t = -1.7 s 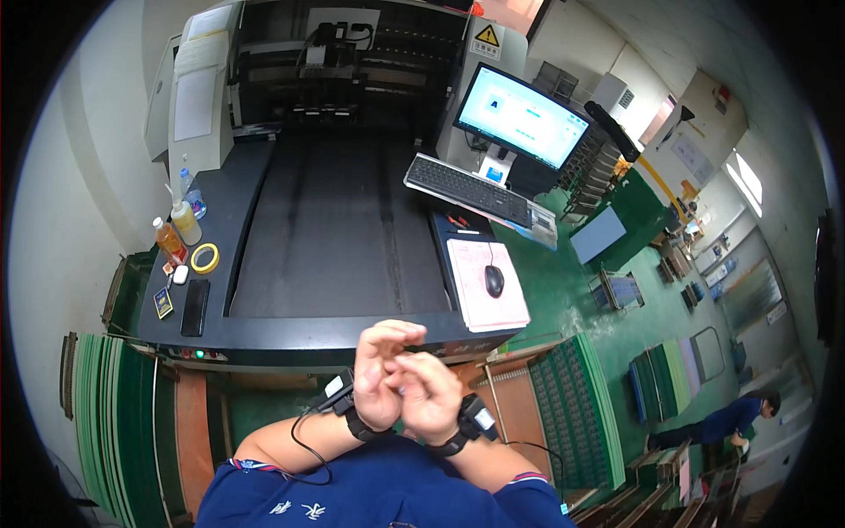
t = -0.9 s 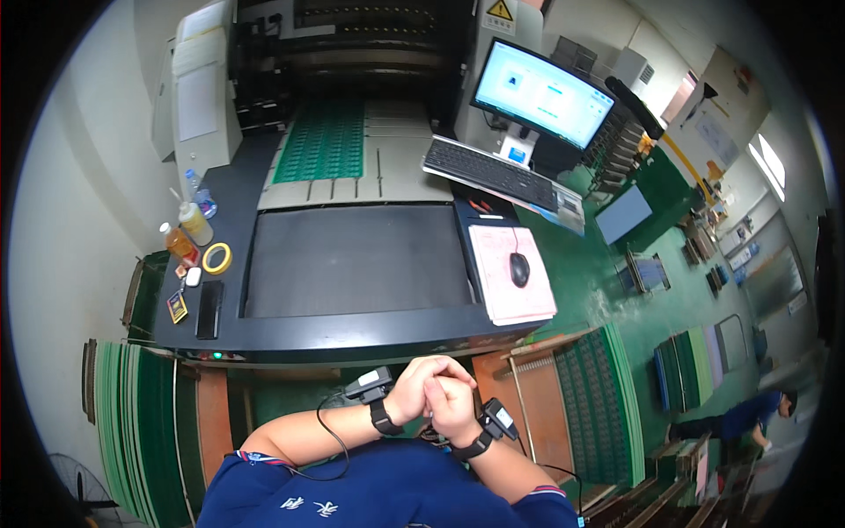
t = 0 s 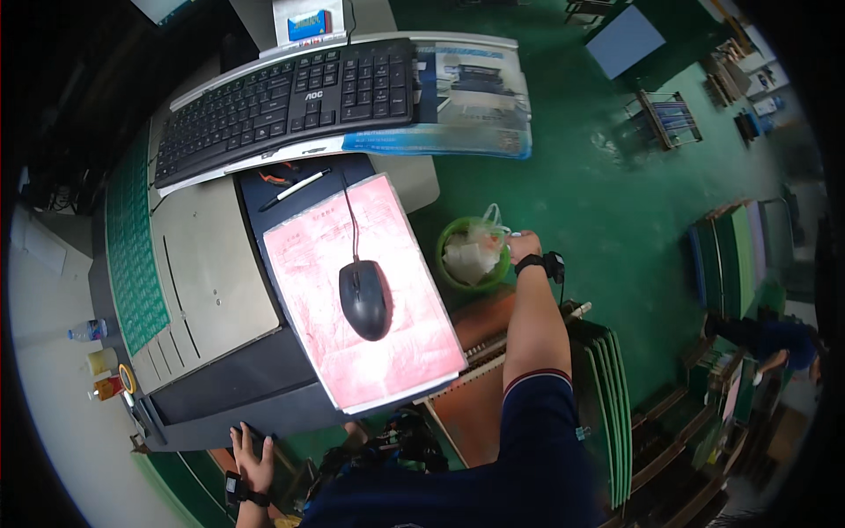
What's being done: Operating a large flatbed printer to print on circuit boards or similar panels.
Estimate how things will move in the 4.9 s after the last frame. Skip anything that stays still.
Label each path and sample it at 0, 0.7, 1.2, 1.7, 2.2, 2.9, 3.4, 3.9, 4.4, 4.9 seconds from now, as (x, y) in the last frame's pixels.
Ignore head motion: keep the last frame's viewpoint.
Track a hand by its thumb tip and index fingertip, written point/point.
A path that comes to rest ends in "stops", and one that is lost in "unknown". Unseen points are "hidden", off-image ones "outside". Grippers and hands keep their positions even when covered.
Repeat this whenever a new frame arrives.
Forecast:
green circuit board panel: (132, 244) (132, 244) (132, 244) (132, 244) (132, 244) (124, 255) (138, 322) (127, 337) (37, 221) (134, 334)
left hand: (269, 442)/(241, 424) (275, 443)/(245, 431) (271, 427)/(250, 422) (240, 405)/(239, 397) (182, 408)/(185, 408) (174, 389)/(178, 388) (175, 399)/(180, 385) (156, 396)/(163, 387) (70, 352)/(72, 351) (116, 353)/(125, 340)
right hand: (511, 239)/(523, 232) (495, 230)/(501, 234) (509, 212)/(507, 209) (482, 227)/(478, 213) (179, 292)/(183, 283) (165, 285)/(168, 271) (214, 354)/(214, 338) (174, 388)/(168, 351) unknown

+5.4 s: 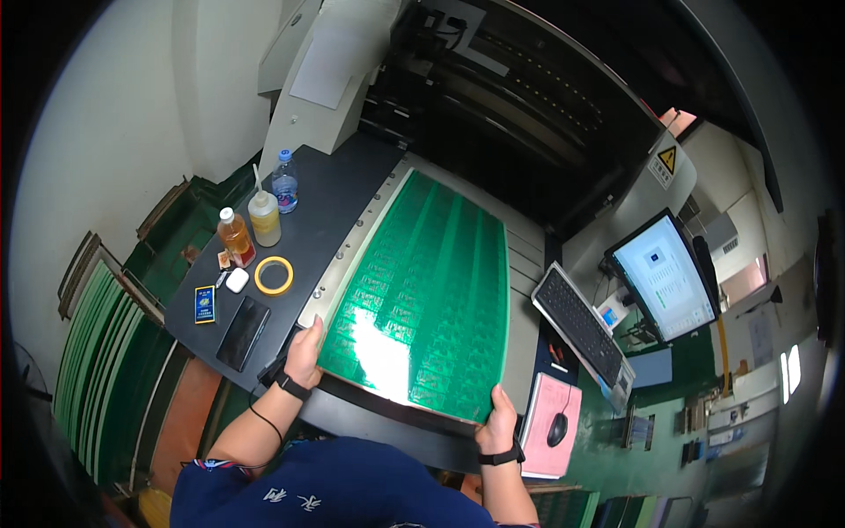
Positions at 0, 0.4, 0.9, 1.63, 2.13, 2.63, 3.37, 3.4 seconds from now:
green circuit board panel: (425, 290) (422, 252) (409, 239) (409, 241) stops
left hand: (317, 319)/(339, 326) (330, 376)/(328, 375) (331, 378)/(327, 380) stops
right hand: (501, 385)/(486, 380) (472, 323)/(467, 326) (431, 333)/(449, 322) (439, 332)/(452, 318) (438, 329)/(451, 318) (442, 325)/(450, 319) (444, 329)/(455, 322) (445, 330)/(455, 324)

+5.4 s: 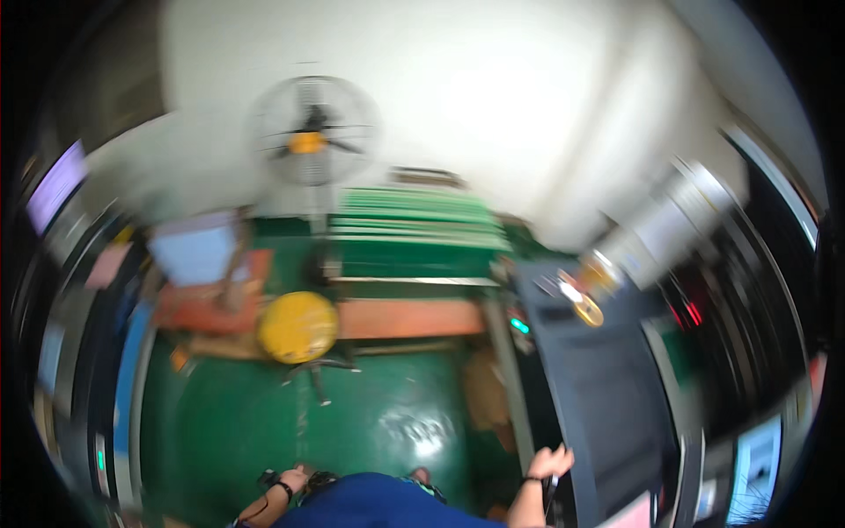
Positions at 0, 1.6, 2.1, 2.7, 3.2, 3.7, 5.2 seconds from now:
light blue panel: hidden (53, 361) (53, 361) (53, 361) (51, 354) (45, 328) (48, 363)
left hand: (302, 472)/(303, 475) (145, 401)/(152, 401) (87, 429)/(90, 428) (81, 420)/(80, 425) (82, 421)/(80, 425) (62, 372)/(61, 373) (85, 435)/(84, 438)
right hand: (549, 452)/(555, 447) (156, 321)/(157, 326) (99, 323)/(104, 330) (71, 328)/(75, 331) (65, 331)/(65, 331) (49, 279)/(52, 280) (79, 349)/(80, 343)

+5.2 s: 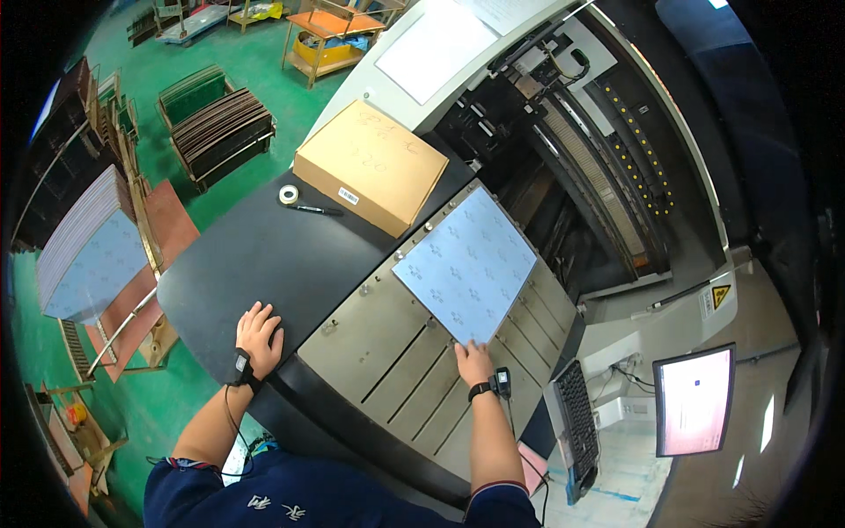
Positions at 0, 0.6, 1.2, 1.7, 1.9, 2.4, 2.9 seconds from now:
light blue panel: (470, 264) (481, 292) (481, 292) (481, 292) (481, 292) (481, 292) hidden
left hand: (278, 332)/(275, 320) (280, 325)/(279, 311) (271, 391)/(270, 373) (220, 492)/(221, 491) (196, 507)/(197, 510) outside outside
right hand: (458, 346)/(471, 341) (421, 427)/(434, 415) (413, 468)/(422, 460) (423, 467)/(434, 457) (425, 468)/(433, 457) (350, 432)/(360, 425) (156, 521)/(153, 514)

